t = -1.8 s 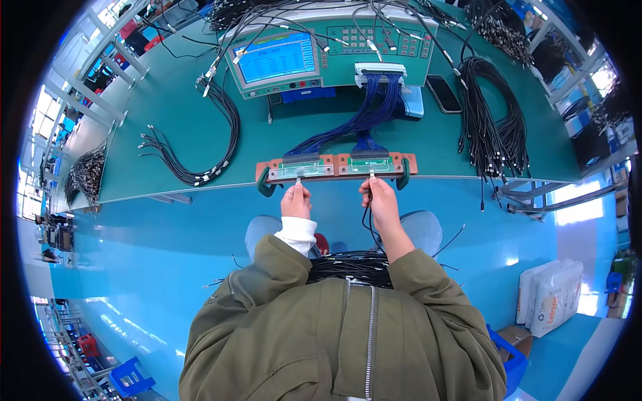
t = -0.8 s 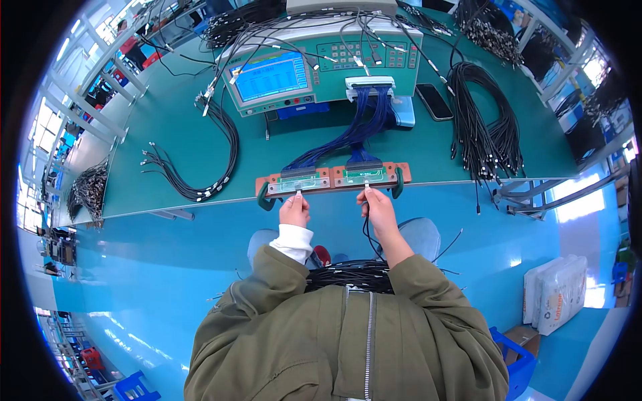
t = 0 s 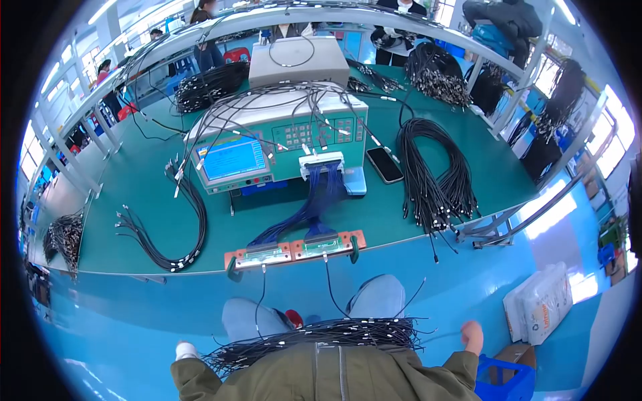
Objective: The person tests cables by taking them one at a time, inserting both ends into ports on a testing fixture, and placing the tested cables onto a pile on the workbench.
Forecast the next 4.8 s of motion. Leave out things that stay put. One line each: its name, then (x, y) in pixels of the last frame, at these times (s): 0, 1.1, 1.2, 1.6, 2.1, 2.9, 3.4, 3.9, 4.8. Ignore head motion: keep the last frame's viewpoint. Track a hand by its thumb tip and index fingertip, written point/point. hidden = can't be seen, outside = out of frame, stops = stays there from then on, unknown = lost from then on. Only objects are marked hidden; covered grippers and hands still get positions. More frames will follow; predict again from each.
black cable with white connectors: hidden hidden hidden (268, 353) (263, 330) (286, 319) (283, 305) (296, 344) (302, 333)
U-shaped bundle of black cables: (185, 262) (185, 262) (185, 262) (185, 262) (185, 262) (194, 265) (208, 275) stops
left hand: (182, 334)/(183, 330) (162, 268)/(170, 274) (164, 265)/(172, 274) (229, 352)/(240, 357) (139, 301)/(139, 291) (174, 258)/(168, 247) (151, 257)/(160, 254) (151, 349)/(151, 344) (169, 293)/(177, 298)
right hand: (466, 324)/(466, 323) (405, 295)/(398, 294) (386, 294)/(379, 293) (300, 329)/(275, 321) (417, 281)/(407, 294) (383, 300)/(371, 304) (424, 277)/(408, 281) (492, 289)/(486, 284) (462, 264)/(456, 262)

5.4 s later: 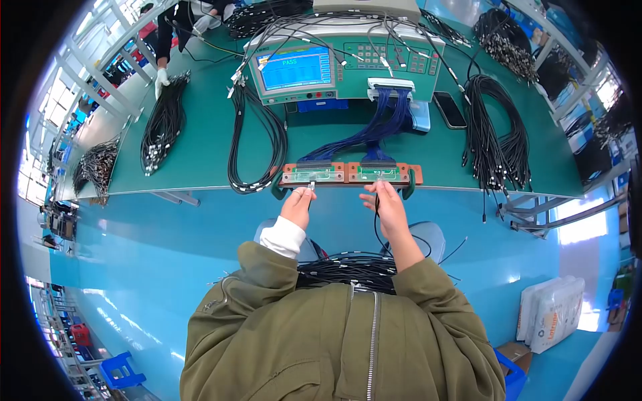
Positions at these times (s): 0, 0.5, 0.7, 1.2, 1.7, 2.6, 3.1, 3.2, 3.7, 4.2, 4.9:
black cable with white connectors: (379, 239) (352, 249) (352, 246) (348, 241) (348, 240) (345, 239) (343, 238) (344, 238) (343, 244) (346, 272) hidden
black cable with white connectors: (346, 257) (351, 260) (379, 239) (379, 234) (386, 232) (373, 234) (378, 231) (379, 231) stops
left hand: (306, 192)/(312, 198) (313, 182)/(319, 191) (314, 187)/(322, 194) (318, 194)/(324, 203) (309, 190)/(317, 198) (310, 188)/(317, 194) (310, 186)/(317, 193) (310, 186)/(318, 192) (292, 205)/(299, 204) (170, 230)/(174, 224) (200, 270)/(188, 265)
right hand: (380, 183)/(371, 188) (374, 198)/(366, 207) (378, 192)/(370, 201) (381, 189)/(373, 197) (384, 187)/(380, 198) (382, 187)/(374, 194) (384, 184)/(375, 189) (383, 184)/(374, 190) (409, 213)/(405, 210) (538, 264)/(541, 259) (491, 301)/(488, 299)

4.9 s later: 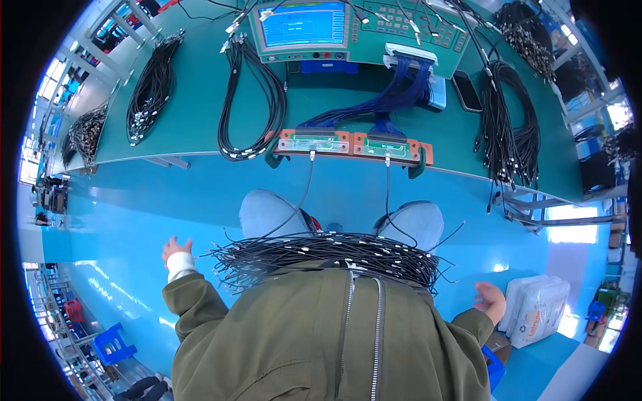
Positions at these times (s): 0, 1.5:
left hand: (186, 243)/(174, 238) (166, 197)/(174, 180)
right hand: (483, 293)/(481, 291) (474, 287)/(443, 293)

